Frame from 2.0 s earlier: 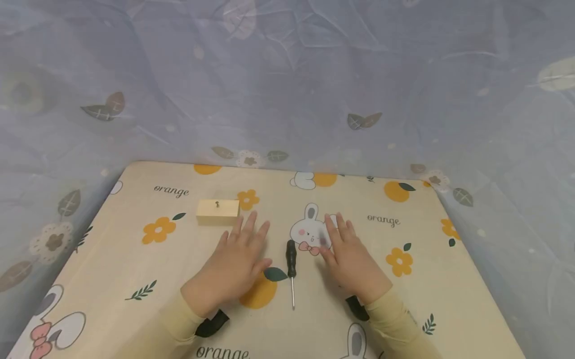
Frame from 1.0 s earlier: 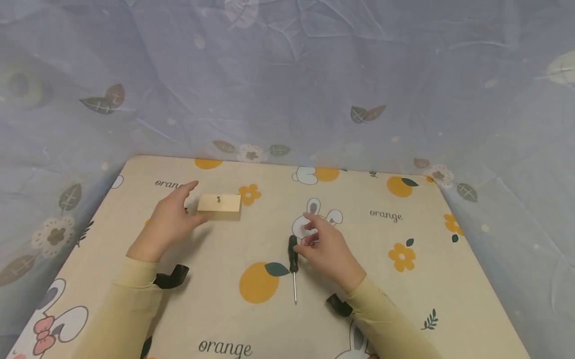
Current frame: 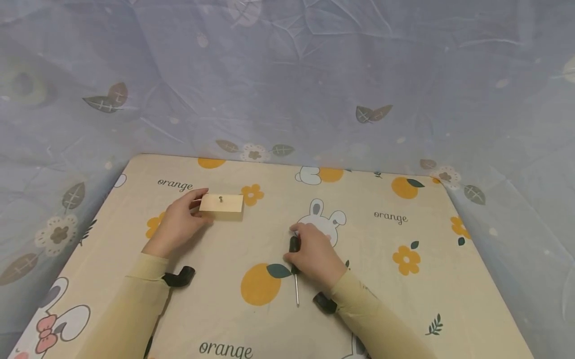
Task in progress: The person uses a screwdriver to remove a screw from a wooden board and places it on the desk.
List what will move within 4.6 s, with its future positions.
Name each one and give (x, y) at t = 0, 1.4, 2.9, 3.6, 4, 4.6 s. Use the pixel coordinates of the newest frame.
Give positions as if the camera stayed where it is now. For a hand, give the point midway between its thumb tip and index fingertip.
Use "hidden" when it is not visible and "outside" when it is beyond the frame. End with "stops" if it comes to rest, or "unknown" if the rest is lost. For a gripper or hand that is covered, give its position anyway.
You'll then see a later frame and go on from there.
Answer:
light wooden block: (221, 206) (262, 226) (291, 251) stops
black-handled screwdriver: (296, 265) (320, 224) (306, 219) (300, 223) stops
small metal screw: (221, 199) (263, 219) (292, 245) stops
left hand: (209, 204) (248, 226) (276, 249) stops
right hand: (287, 242) (317, 203) (305, 211) (299, 216) (298, 217) (291, 216)

